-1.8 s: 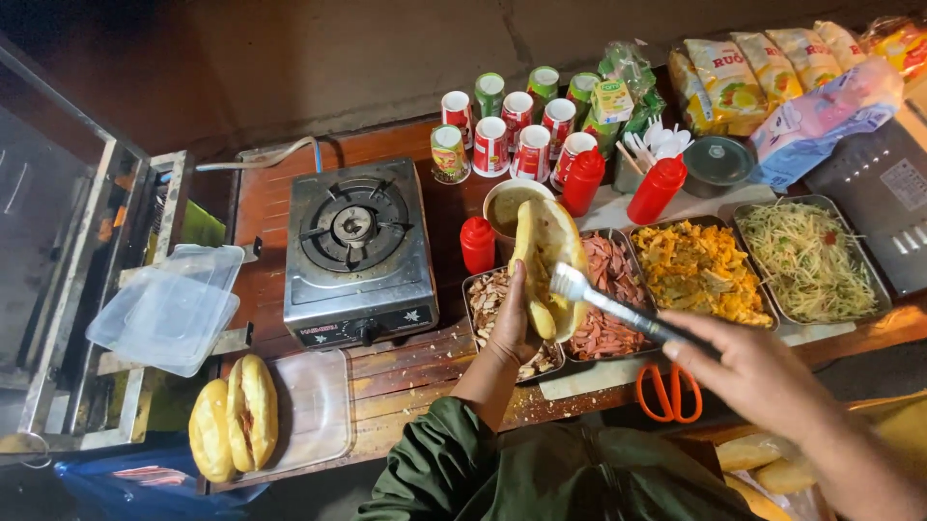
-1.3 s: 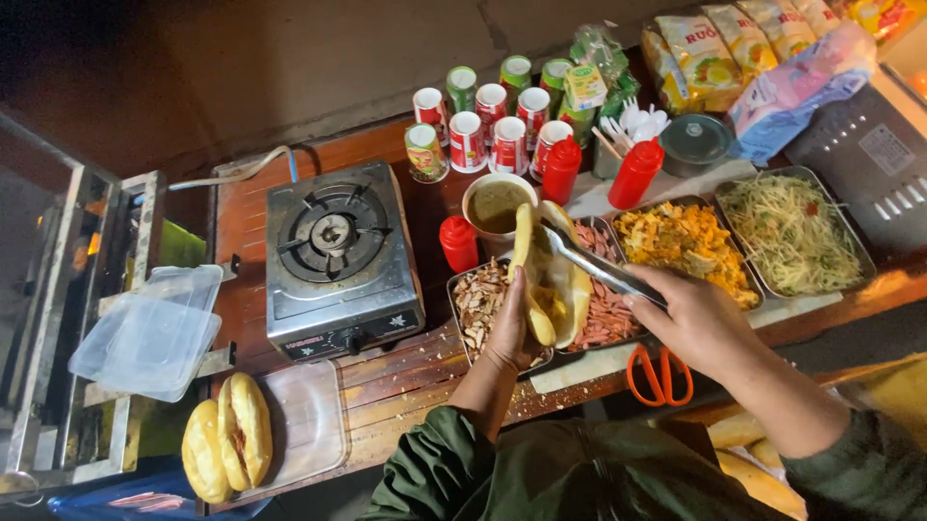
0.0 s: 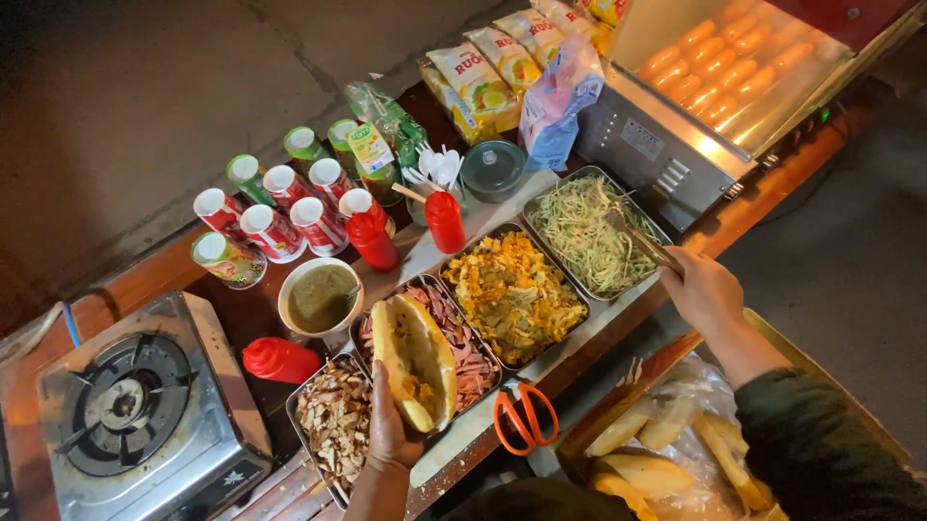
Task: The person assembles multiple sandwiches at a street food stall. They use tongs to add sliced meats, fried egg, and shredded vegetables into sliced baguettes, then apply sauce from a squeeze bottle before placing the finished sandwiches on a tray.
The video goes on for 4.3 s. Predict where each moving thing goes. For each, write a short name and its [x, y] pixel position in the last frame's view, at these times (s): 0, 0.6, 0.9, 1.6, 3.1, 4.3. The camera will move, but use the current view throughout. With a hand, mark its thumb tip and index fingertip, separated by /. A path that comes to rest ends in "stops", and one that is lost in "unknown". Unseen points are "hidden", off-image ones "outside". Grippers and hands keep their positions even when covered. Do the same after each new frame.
split baguette sandwich: [414, 363] [414, 359] [424, 353] [354, 390] [270, 455] [316, 408]
metal tongs: [646, 243] [645, 249] [621, 267] [398, 369] hidden hidden
red squeeze bottle: [445, 220] [445, 220] [445, 220] [445, 220] [456, 222] [370, 355]
portion of shredded green vegetables: hidden [606, 221] [564, 222] [338, 382] [263, 445] [306, 391]
left hand: [380, 367]/[414, 349] [381, 366]/[416, 345] [389, 354]/[425, 333] [299, 413]/[360, 363] [210, 491]/[272, 428] [241, 437]/[307, 378]
right hand: [665, 268]/[670, 246] [664, 274]/[669, 264] [653, 298]/[647, 283] [447, 412]/[433, 367] [437, 216]/[428, 214] [322, 428]/[327, 366]

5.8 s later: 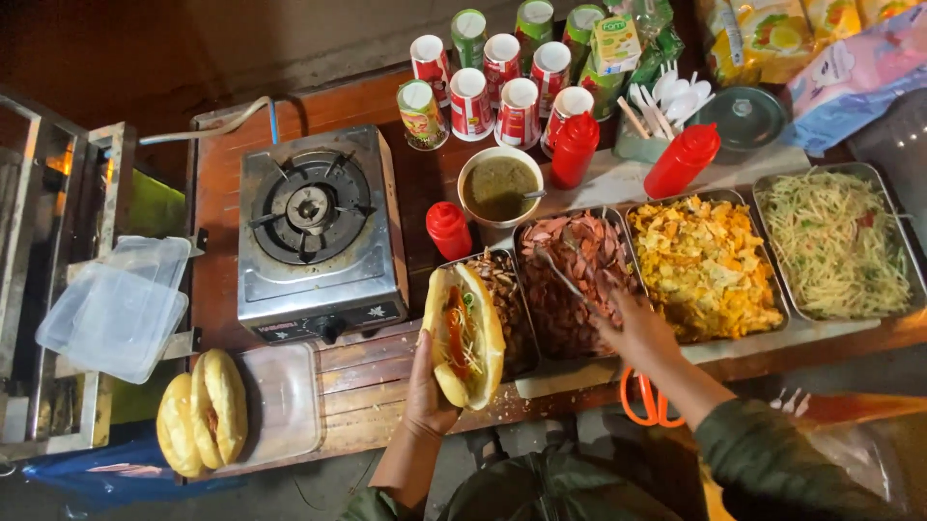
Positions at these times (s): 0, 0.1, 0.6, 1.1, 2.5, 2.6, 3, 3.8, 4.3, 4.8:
split baguette sandwich: [463, 336] [458, 341] [443, 357] [448, 355] [458, 343] [465, 342] [448, 352] [444, 344] [436, 338] [397, 343]
metal tongs: [577, 287] [587, 291] [589, 279] [597, 300] [590, 326] [563, 346] [625, 310] [533, 367] [497, 388] [487, 405]
portion of shredded green vegetables: [466, 326] [463, 331] [446, 348] [451, 346] hidden hidden hidden hidden hidden hidden
left hand: [424, 333]/[459, 316] [421, 331]/[461, 320] [404, 336]/[452, 334] [408, 333]/[462, 333] [425, 336]/[475, 319] [432, 334]/[479, 317] [416, 347]/[462, 330] [404, 340]/[453, 316] [394, 339]/[439, 315] [356, 347]/[406, 313]
right hand: [599, 324]/[612, 291] [609, 326]/[626, 295] [602, 315]/[622, 296] [613, 332]/[623, 313] [638, 378]/[634, 349] [612, 393]/[602, 365] [643, 344]/[665, 322] [585, 412]/[574, 381] [543, 439]/[537, 389] [528, 451]/[521, 412]

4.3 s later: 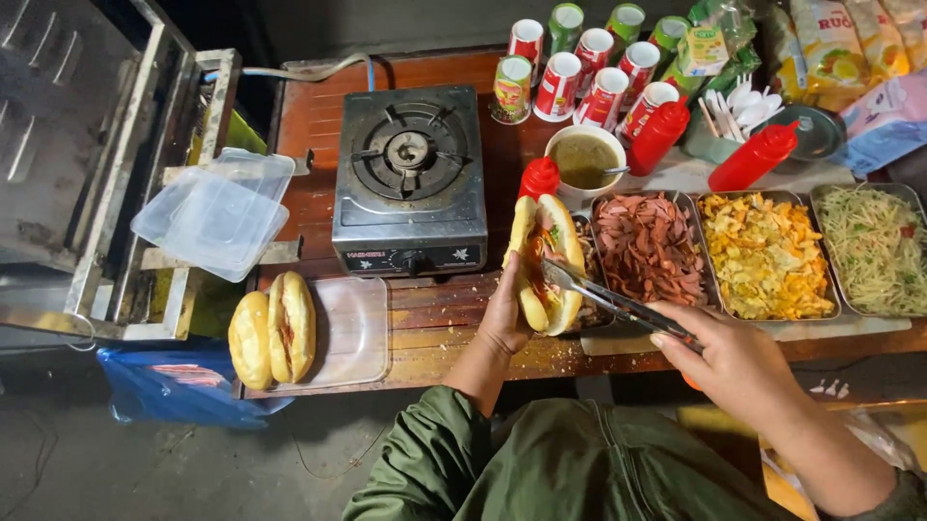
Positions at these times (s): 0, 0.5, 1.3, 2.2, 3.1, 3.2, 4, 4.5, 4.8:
split baguette sandwich: [546, 263] [514, 260] [491, 305] [502, 302] [494, 306] [495, 305] [513, 300] stops
metal tongs: [616, 302] [608, 314] [618, 286] [633, 264] [620, 249] [614, 259] [638, 289] [637, 285] [644, 283]
left hand: [514, 254]/[544, 247] [483, 254]/[520, 238] [470, 294]/[498, 286] [483, 293]/[514, 289] [474, 296]/[500, 291] [474, 296]/[500, 289] [493, 288]/[520, 284] [491, 293]/[519, 292] [497, 293]/[524, 292]
right hand: [665, 344]/[654, 306] [654, 350]/[640, 324] [649, 315]/[651, 291] [662, 292]/[659, 271] [643, 273]/[639, 260] [639, 279]/[635, 268] [669, 309]/[666, 297] [660, 307]/[661, 288] [687, 306]/[678, 292]

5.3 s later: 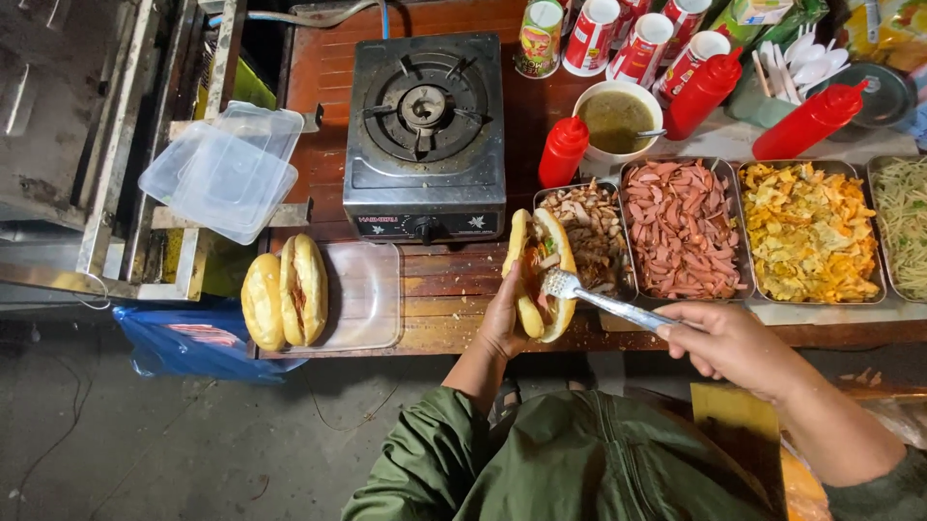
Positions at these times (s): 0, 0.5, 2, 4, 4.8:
split baguette sandwich: [539, 275] [523, 281] [525, 270] [333, 283] hidden
metal tongs: [616, 307] [650, 272] [653, 279] [675, 267] [697, 268]
left hand: [520, 261]/[551, 261] [500, 268]/[529, 252] [493, 258]/[528, 242] [351, 305]/[321, 270] [612, 261]/[626, 244]
right hand: [669, 330]/[652, 314] [692, 307]/[680, 285] [705, 317]/[694, 297] [704, 329]/[693, 329] [704, 446]/[713, 449]

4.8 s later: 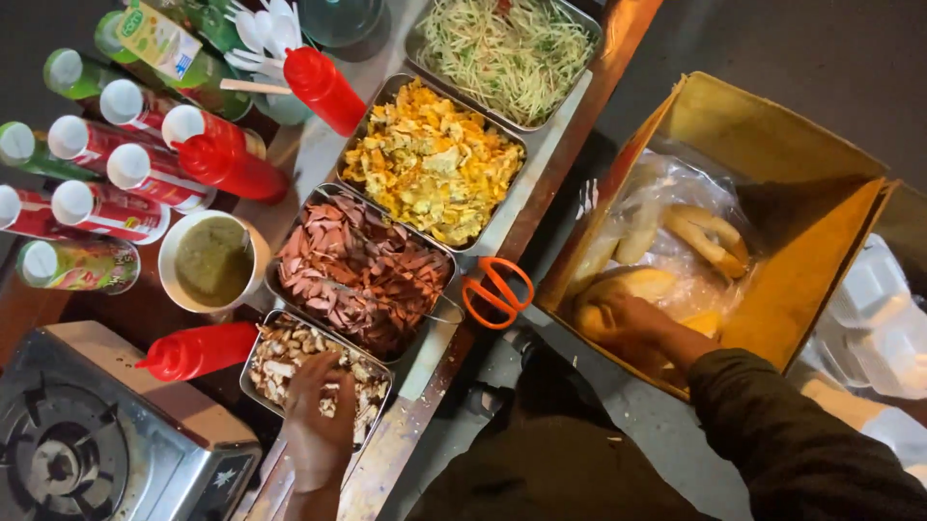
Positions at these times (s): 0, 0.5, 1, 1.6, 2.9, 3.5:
plain baguette: [626, 297] [620, 209] [353, 335] [309, 395] [294, 388] [356, 327]
left hand: [346, 379]/[336, 356] [442, 344]/[427, 306] [388, 385]/[322, 338] [339, 435]/[262, 412] [337, 410]/[302, 369] [393, 371]/[369, 332]
right hand: [589, 335]/[599, 321] [645, 194]/[649, 170] [351, 347]/[343, 303] [315, 418]/[295, 364] [323, 382]/[261, 360] [367, 309]/[363, 254]

